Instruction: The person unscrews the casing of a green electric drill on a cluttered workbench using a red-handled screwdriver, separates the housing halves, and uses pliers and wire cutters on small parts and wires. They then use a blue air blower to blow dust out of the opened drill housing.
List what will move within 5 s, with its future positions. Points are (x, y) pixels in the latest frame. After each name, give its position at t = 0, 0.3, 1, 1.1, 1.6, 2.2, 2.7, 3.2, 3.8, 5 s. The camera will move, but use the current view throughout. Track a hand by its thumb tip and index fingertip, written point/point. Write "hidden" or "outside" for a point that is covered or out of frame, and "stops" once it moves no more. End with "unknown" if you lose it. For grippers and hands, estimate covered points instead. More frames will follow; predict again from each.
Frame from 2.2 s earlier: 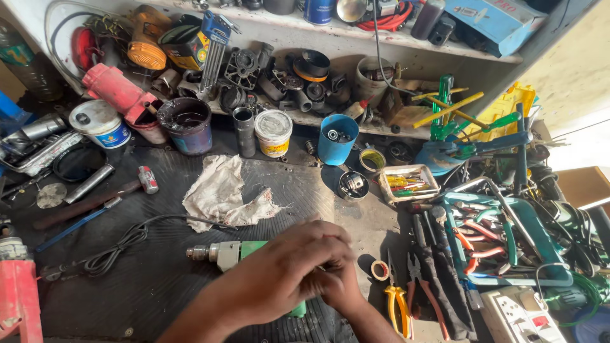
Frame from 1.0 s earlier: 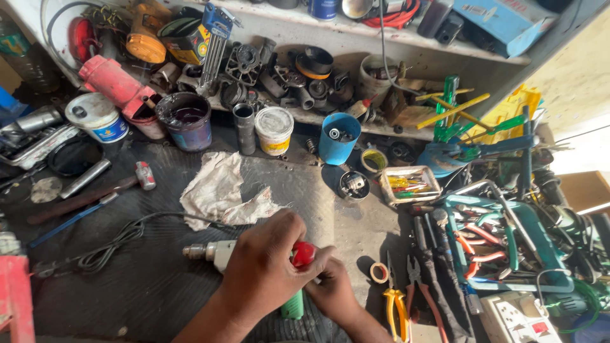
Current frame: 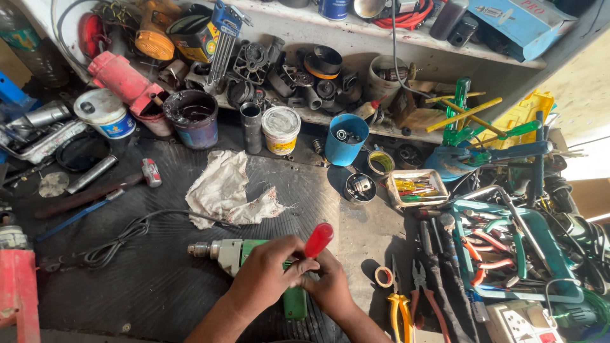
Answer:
red-handled screwdriver: (315, 248) (318, 245) (290, 241) (290, 248) (232, 296) (249, 312) outside outside outside outside
left hand: (318, 266)/(307, 251) (314, 260)/(311, 248) (302, 257)/(305, 243) (299, 261)/(295, 247) (259, 302)/(258, 294) (269, 315)/(273, 311) outside (214, 330)/(232, 222) (224, 293)/(242, 259) (239, 297)/(262, 261)
right hand: (300, 275)/(303, 260) (298, 273)/(302, 258) (294, 275)/(298, 261) (295, 274)/(299, 263) (305, 219)/(302, 212) (315, 235)/(312, 228) outside outside outside outside

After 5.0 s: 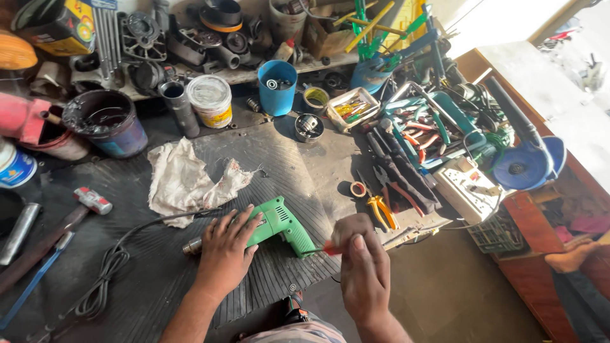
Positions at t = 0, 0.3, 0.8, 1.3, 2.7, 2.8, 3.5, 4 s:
red-handled screwdriver: (331, 249) (359, 250) (418, 214) (470, 184) (386, 171) (394, 171) (352, 131) (352, 124)
left hand: (255, 249)/(259, 213) (260, 248)/(264, 211) (314, 264)/(318, 236) (339, 238)/(335, 231) (331, 242)/(326, 232) (330, 240)/(325, 234) (333, 235)/(310, 241) (322, 234)/(308, 240)
right hand: (361, 244)/(346, 247) (362, 255)/(345, 256) (368, 239)/(347, 258) (377, 266)/(347, 225) (351, 218)/(343, 215) (354, 215)/(348, 208) (346, 187)/(347, 162) (332, 205)/(326, 197)

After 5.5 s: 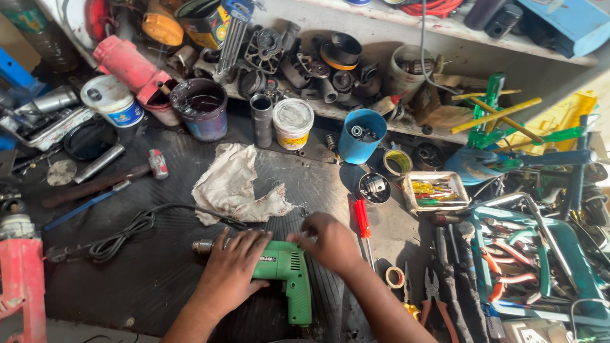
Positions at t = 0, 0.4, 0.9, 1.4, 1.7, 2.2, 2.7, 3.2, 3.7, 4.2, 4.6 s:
green drill handle cover: (297, 284) (296, 289) (365, 263) (349, 239) stops
right hand: (290, 241)/(307, 230) (274, 284)/(278, 240) (351, 259)/(343, 206) (315, 294)/(316, 280) (309, 320)/(308, 308) (333, 286)/(334, 280) (401, 270)/(404, 260) (374, 290)/(375, 261) outside outside (371, 236)/(390, 217)

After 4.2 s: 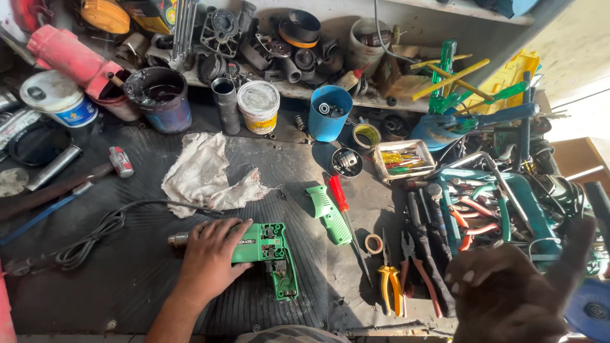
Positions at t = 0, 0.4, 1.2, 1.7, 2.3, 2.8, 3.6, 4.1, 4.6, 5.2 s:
red-handled screwdriver: (343, 209) (343, 209) (343, 276) (307, 279) (310, 339) (292, 332) (305, 330) (305, 338) (323, 326) outside
left hand: (248, 267)/(250, 219) (249, 271)/(249, 221) (291, 294)/(294, 282) (291, 301)/(293, 291) (280, 303)/(284, 281) (270, 306)/(274, 287) (287, 303)/(293, 284) (292, 312)/(297, 300) (295, 312)/(292, 304) (296, 316)/(292, 302)
right hand: (527, 308)/(496, 298) (346, 204)/(363, 185) (366, 270)/(338, 290) (313, 278)/(304, 295) outside outside (339, 342)/(314, 341) (355, 342)/(326, 329) (369, 331)/(336, 320) (352, 310)/outside

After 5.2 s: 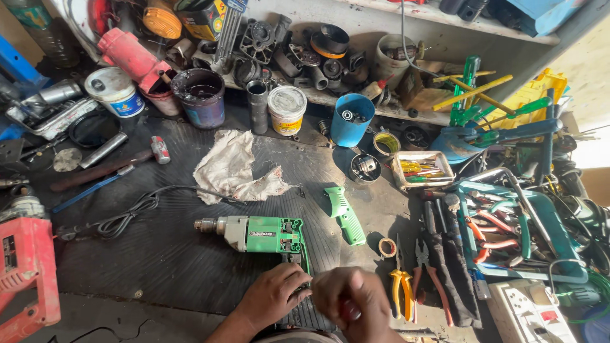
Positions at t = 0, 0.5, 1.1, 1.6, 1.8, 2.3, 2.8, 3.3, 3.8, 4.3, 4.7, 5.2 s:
red-handled screwdriver: (347, 307) (334, 323) (332, 309) (337, 282) (339, 284) (347, 286) (384, 294) (350, 283) (331, 291) (317, 312) (303, 335) (310, 299)
left hand: (307, 295)/(305, 281) (305, 298)/(304, 281) (317, 305)/(314, 287) (308, 300)/(304, 274) (306, 295)/(304, 279) (309, 289)/(302, 282) (309, 292)/(301, 282) (298, 289)/(295, 277) (298, 289)/(294, 281) (297, 295)/(299, 273) (300, 298)/(299, 283) (303, 293)/(299, 276)
right hand: (362, 272)/(337, 307) (348, 286)/(317, 316) (323, 306)/(320, 302) (327, 291)/(325, 275) (322, 303)/(329, 281) (329, 288)/(339, 262) (434, 309)/(382, 296) (394, 291)/(343, 288) (378, 298)/(322, 292) (319, 330)/(318, 336) (296, 339)/(285, 338) (323, 304)/(306, 301)

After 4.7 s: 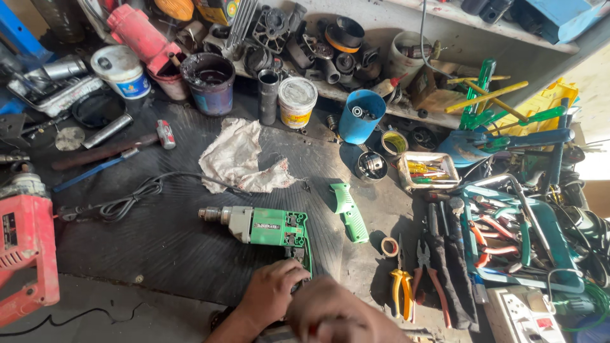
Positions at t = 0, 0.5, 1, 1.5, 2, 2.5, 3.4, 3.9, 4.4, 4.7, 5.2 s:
red-handled screwdriver: (316, 329) (324, 294) (315, 296) (324, 321) (318, 274) (322, 278) (329, 286) (342, 298) (350, 303) (346, 295) (357, 287)
left hand: (303, 290)/(303, 276) (306, 286)/(303, 269) (312, 283)/(306, 262) (308, 294)/(308, 279) (308, 287)/(306, 270) (307, 278)/(308, 261) (308, 283)/(304, 266) (307, 282)/(306, 266) stops
right hand: (311, 333)/(298, 331) (338, 299)/(318, 295) (314, 315)/(311, 292) (327, 328)/(316, 325) (321, 275)/(306, 278) (330, 270)/(314, 297) (351, 272)/(326, 295) (354, 278)/(329, 305) (357, 279)/(342, 295) (372, 300)/(332, 295) (386, 287)/(345, 286)

